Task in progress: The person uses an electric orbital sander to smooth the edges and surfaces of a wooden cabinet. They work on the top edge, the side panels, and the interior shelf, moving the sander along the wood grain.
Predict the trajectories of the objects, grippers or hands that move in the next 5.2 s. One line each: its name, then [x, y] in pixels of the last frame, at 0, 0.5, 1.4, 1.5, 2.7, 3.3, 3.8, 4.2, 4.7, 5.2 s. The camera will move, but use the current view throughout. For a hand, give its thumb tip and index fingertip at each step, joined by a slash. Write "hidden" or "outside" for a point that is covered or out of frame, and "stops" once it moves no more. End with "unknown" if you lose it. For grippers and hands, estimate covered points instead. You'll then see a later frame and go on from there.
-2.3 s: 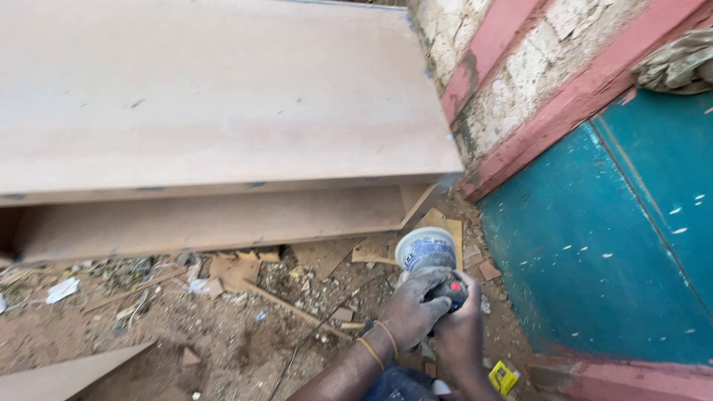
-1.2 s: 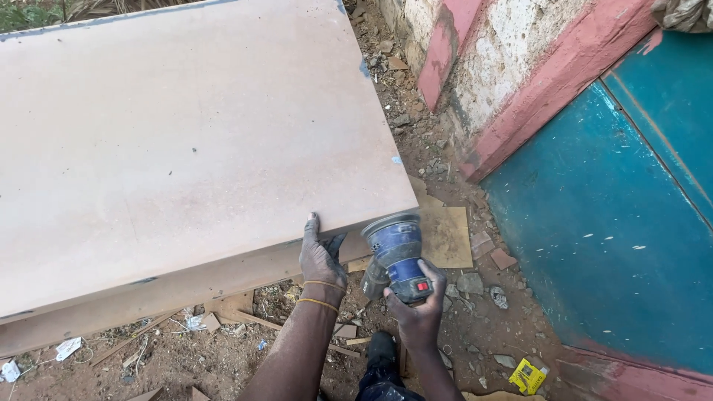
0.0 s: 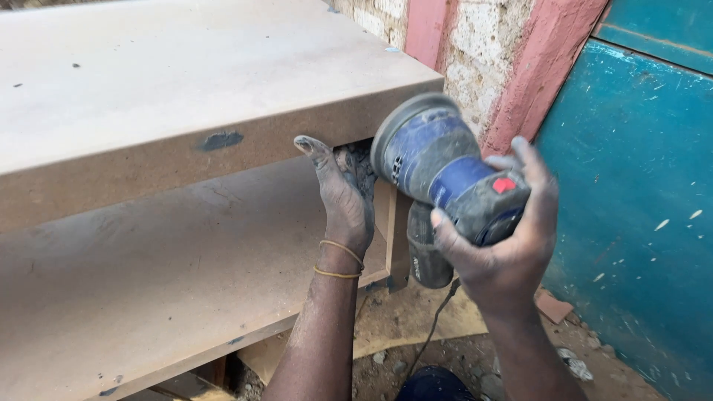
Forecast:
blue electric orbital sander: [448, 178] [469, 160] [443, 201] [446, 203] [454, 175] [445, 187] [441, 186] [427, 200] [429, 222] [415, 282]
left hand: [299, 154]/[300, 135] [303, 155]/[365, 116] [315, 153]/[381, 135] [312, 155]/[355, 128] [326, 144]/[374, 139] [313, 147]/[383, 138] [314, 145]/[372, 133] [311, 148]/[380, 139] [309, 167]/[363, 144] [352, 210]/[364, 205]
right hand: [437, 211]/[524, 144] [467, 193]/[539, 142] [442, 232]/[492, 195] [443, 237]/[493, 201] [454, 203]/[513, 160] [444, 216]/[498, 169] [440, 218]/[489, 172] [427, 230]/[473, 187] [428, 258]/[474, 224] [413, 310]/[448, 291]

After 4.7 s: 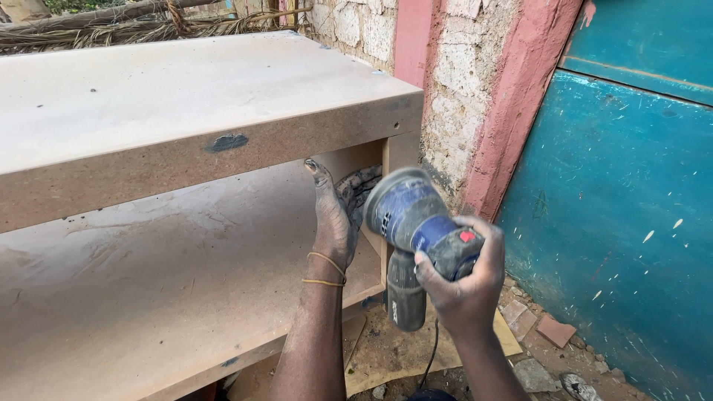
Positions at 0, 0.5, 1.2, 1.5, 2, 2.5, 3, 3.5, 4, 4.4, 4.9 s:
blue electric orbital sander: [421, 223] [411, 293] [420, 286] [430, 278] [413, 305] [418, 279] [418, 312] [388, 342] [404, 332] [398, 332] [384, 336]
left hand: [304, 169]/[356, 155] [347, 216]/[358, 218] [348, 225]/[391, 242] [352, 227]/[391, 247] [353, 225]/[388, 236] [348, 223]/[388, 233] [356, 246]/[369, 282] [379, 247]/[373, 277] [388, 249]/[377, 276] [376, 251]/[382, 285] [369, 247]/[374, 282]
right hand: [422, 258]/[464, 224] [411, 322]/[445, 300] [421, 315]/[453, 292] [428, 305]/[465, 285] [413, 331]/[446, 310] [415, 306]/[452, 284] [420, 333]/[449, 322] [377, 368]/[411, 351] [407, 353]/[433, 342] [396, 356]/[424, 341] [380, 368]/[406, 340]

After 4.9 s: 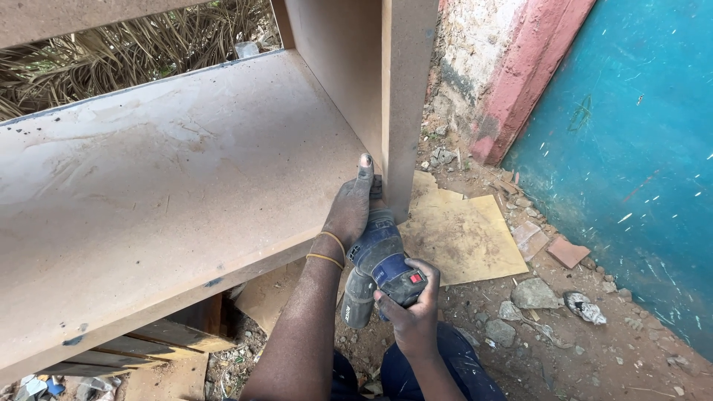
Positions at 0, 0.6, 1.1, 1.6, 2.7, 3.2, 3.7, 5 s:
blue electric orbital sander: [383, 258] [381, 264] [377, 269] [375, 267] [362, 250] [304, 213] [346, 187] [291, 210]
left hand: [365, 156]/[372, 199] [387, 155]/[369, 199] [390, 157]/[372, 203] [390, 160]/[381, 204] [300, 192]/[322, 203] [284, 213]/[287, 196] [368, 208]/[337, 176] [316, 232]/[288, 200]
right hand: [377, 292]/[407, 263] [372, 298]/[404, 265] [366, 301]/[399, 268] [361, 299]/[396, 265] [355, 291]/[388, 255] [270, 219]/[296, 161] [319, 184]/[346, 130] [259, 222]/[292, 164]

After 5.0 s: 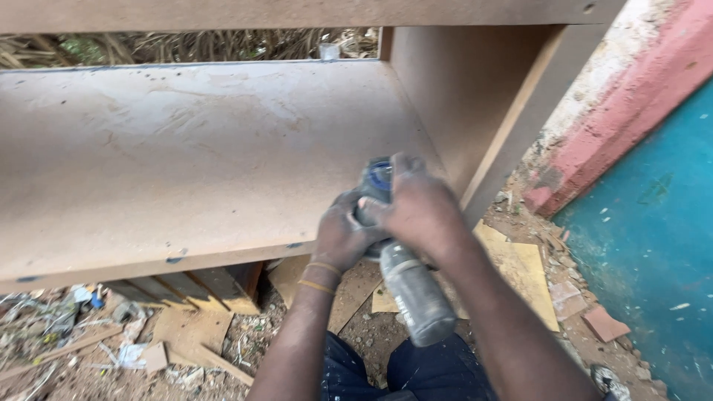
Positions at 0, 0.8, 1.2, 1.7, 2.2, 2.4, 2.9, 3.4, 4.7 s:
blue electric orbital sander: [381, 203] [380, 211] [372, 235] [346, 259] [286, 283] [320, 283] [306, 287] [331, 287] [282, 288]
left hand: [393, 229]/[371, 193] [364, 210]/[352, 196] [294, 194]/[307, 208] [232, 201]/[268, 203] [277, 282]/[297, 298] [320, 291]/[333, 294] [291, 290]/[307, 290] [318, 288]/[334, 298] [276, 321]/[270, 308]
right hand: [365, 205]/[400, 163] [354, 192]/[393, 163] [350, 244]/[394, 212] [322, 288]/[369, 245] [277, 343]/[281, 303] [312, 343]/[321, 303] [301, 344]/[293, 311] [329, 342]/[322, 305] [275, 346]/[260, 311]

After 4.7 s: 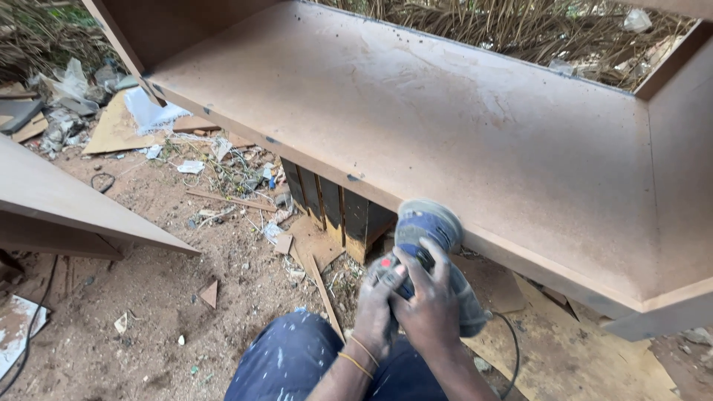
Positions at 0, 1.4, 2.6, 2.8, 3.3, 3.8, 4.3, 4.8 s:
blue electric orbital sander: [421, 247] [343, 210] [339, 204] [307, 175] [273, 145] [222, 120] [237, 155] [266, 175]
left hand: [403, 268]/[401, 256] [332, 233]/[331, 219] [336, 225]/[330, 208] [304, 185]/[305, 177] [268, 145]/[281, 148] [203, 118]/[222, 122] [224, 162]/[242, 162] [254, 192]/[262, 185]
right hand: [389, 287]/[396, 253] [323, 246]/[328, 217] [330, 234]/[339, 212] [299, 198]/[311, 177] [252, 152]/[291, 137] [198, 118]/[221, 98] [221, 186]/[231, 155] [245, 211]/[250, 180]

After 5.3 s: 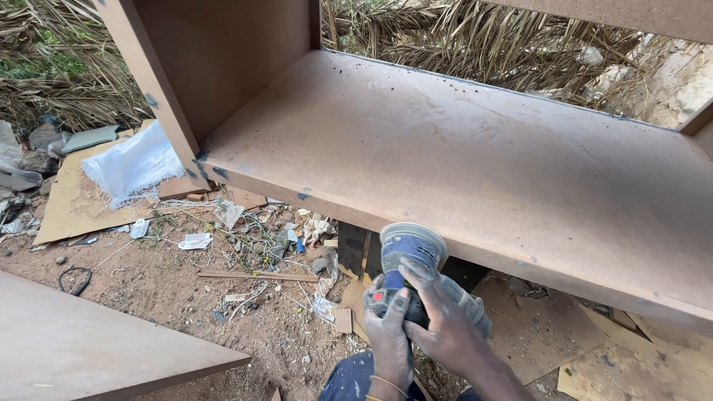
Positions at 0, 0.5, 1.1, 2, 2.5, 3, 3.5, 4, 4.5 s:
blue electric orbital sander: [404, 267] [396, 263] [409, 274] [295, 215] [324, 230] [306, 231] [293, 226] [278, 217] [338, 239]
left hand: [404, 291]/[385, 277] [399, 284]/[379, 274] [410, 296]/[393, 288] [276, 241]/[279, 247] [304, 264]/[312, 258] [280, 255]/[284, 256] [280, 253]/[282, 251] [267, 254]/[263, 251] [320, 276]/[311, 270]
right hand: [400, 321]/[400, 267] [397, 315]/[392, 268] [407, 323]/[404, 282] [270, 259]/[264, 223] [301, 274]/[291, 243] [282, 277]/[279, 248] [273, 272]/[267, 241] [253, 255]/[247, 227] [319, 284]/[312, 251]

